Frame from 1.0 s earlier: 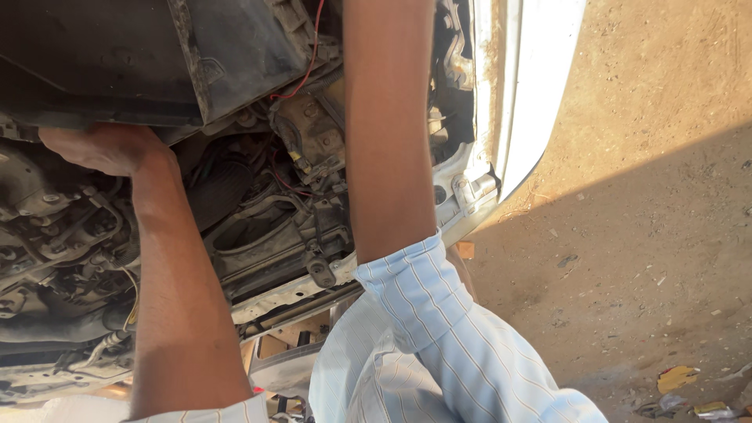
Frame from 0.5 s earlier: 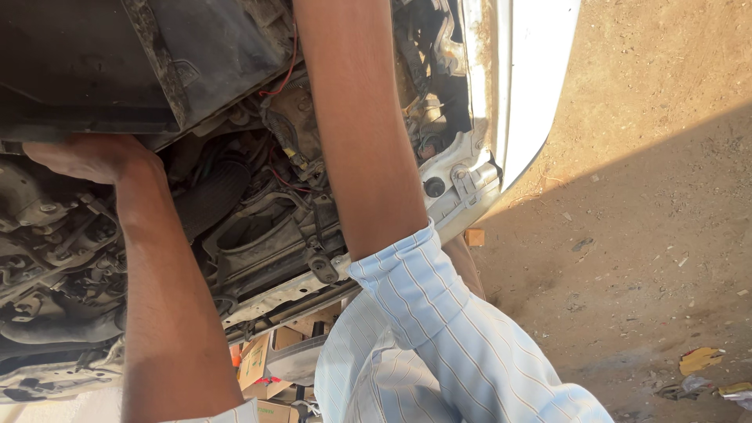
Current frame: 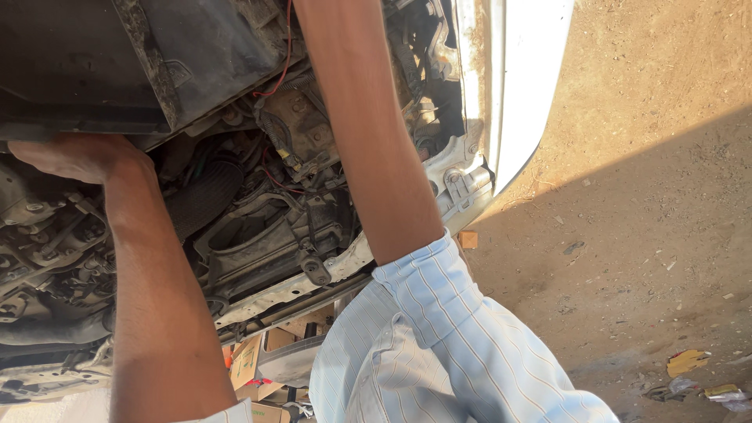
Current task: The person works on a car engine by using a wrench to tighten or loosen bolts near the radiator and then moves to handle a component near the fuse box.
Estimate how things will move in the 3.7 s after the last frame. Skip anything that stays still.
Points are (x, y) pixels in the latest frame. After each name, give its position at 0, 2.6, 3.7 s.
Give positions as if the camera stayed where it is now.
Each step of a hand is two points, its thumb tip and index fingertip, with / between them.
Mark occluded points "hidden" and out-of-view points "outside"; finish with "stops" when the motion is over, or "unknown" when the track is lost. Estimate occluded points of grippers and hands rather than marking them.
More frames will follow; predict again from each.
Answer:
left hand: (31, 133)/(25, 118) (31, 160)/(24, 138) (12, 127)/(24, 112)

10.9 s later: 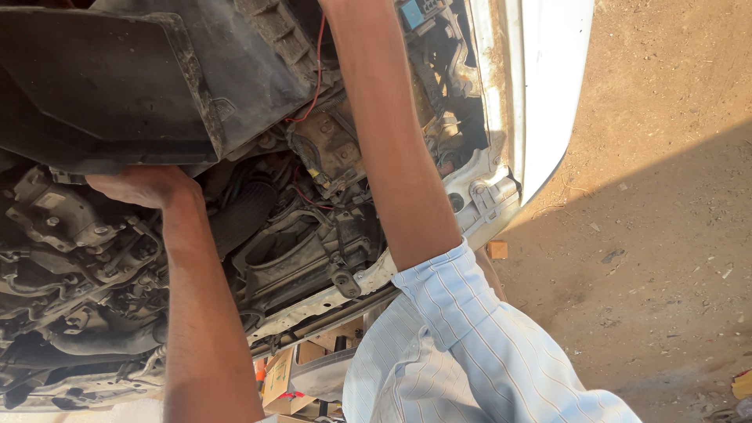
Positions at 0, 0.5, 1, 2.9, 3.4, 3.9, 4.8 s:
left hand: (89, 156)/(98, 142) (86, 161)/(97, 143) (87, 165)/(94, 143) (83, 173)/(85, 160) (72, 184)/(69, 168) (70, 194)/(85, 169) (90, 154)/(86, 152)

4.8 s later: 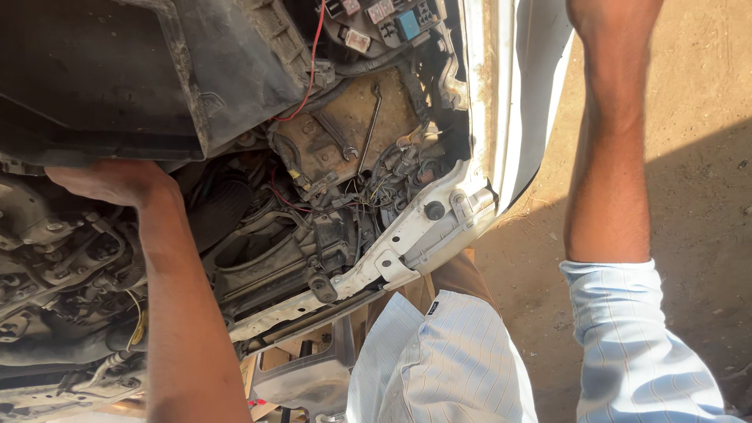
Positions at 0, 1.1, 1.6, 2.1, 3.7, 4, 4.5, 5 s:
silver combination wrench: hidden hidden (402, 94) outside outside (477, 38) outside outside
left hand: (69, 143)/(61, 140) (80, 142)/(84, 139) (105, 121)/(88, 140) (47, 136)/(77, 119) (49, 145)/(68, 126) (44, 131)/(70, 115) (43, 149)/(51, 124) (40, 153)/(48, 137)

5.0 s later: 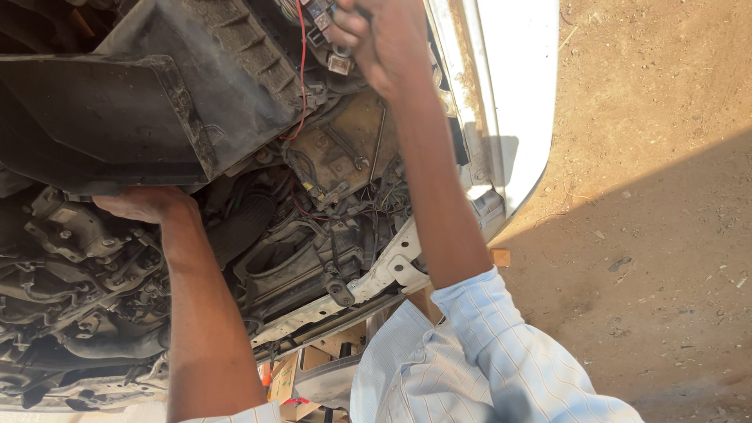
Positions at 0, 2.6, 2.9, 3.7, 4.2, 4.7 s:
silver combination wrench: (356, 14) hidden (436, 63) (302, 12) hidden hidden
right hand: outside outside/(395, 2) outside/(424, 11) outside outside/(429, 16) outside/(362, 0)

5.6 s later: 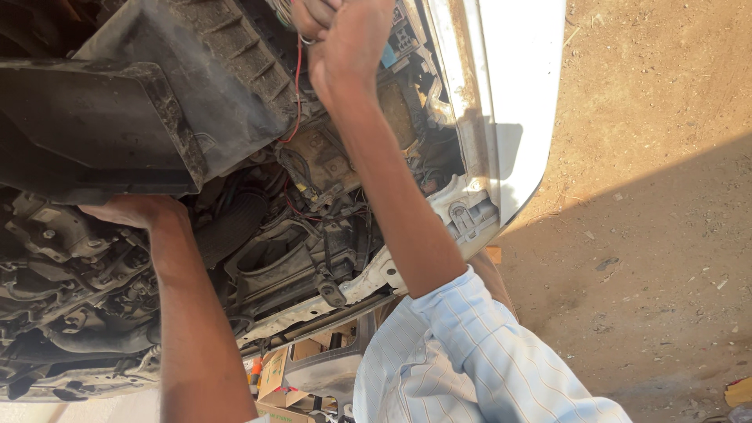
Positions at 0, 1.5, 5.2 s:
left hand: (70, 189)/(75, 168) (82, 185)/(87, 173) (194, 157)/(189, 155)

